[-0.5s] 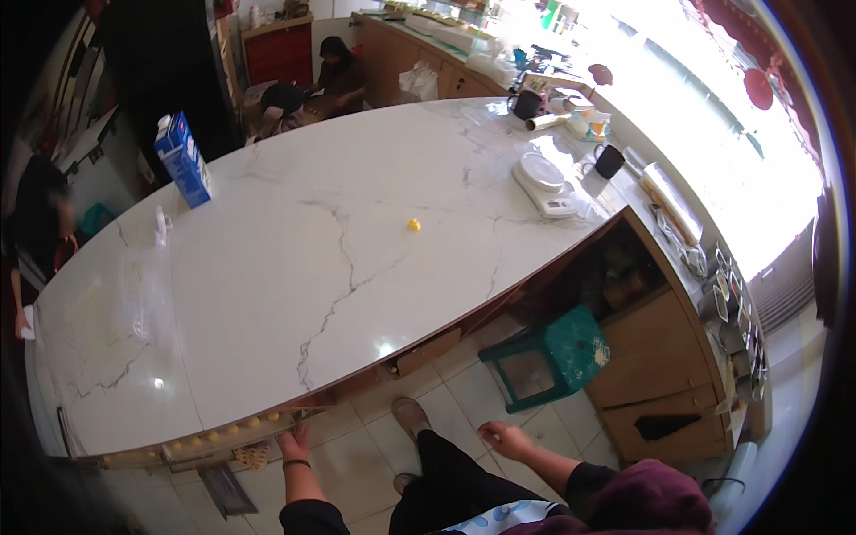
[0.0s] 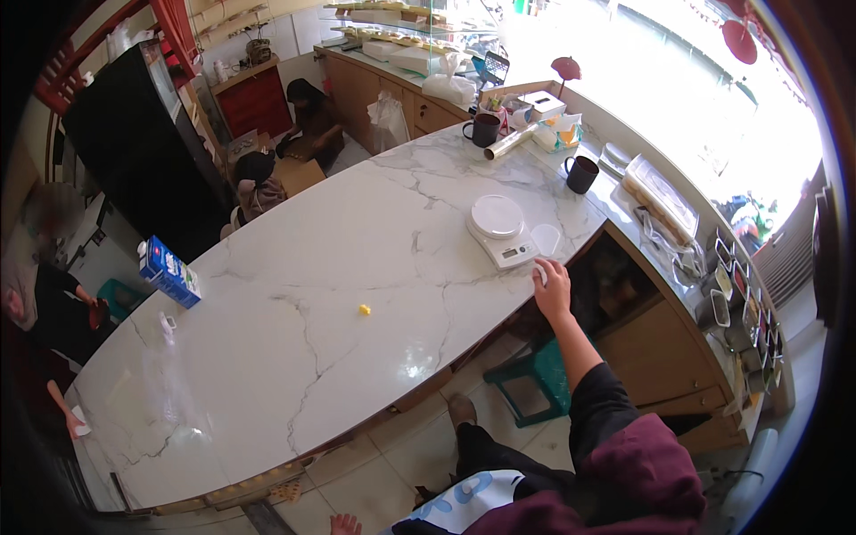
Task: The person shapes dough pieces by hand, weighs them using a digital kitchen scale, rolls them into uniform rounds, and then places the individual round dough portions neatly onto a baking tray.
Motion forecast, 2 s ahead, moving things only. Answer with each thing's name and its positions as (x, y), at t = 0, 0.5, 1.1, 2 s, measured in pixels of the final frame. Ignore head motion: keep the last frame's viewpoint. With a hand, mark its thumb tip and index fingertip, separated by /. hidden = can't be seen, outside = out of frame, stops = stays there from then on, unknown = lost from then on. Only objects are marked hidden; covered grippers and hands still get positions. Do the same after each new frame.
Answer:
small yellow dough piece: (364, 310) (364, 310) (393, 364) hidden
left hand: (331, 510)/(340, 508) (356, 475)/(360, 470) outside outside
right hand: (534, 273)/(537, 264) (371, 334)/(367, 300) (403, 357)/(389, 374) (447, 387)/(432, 381)

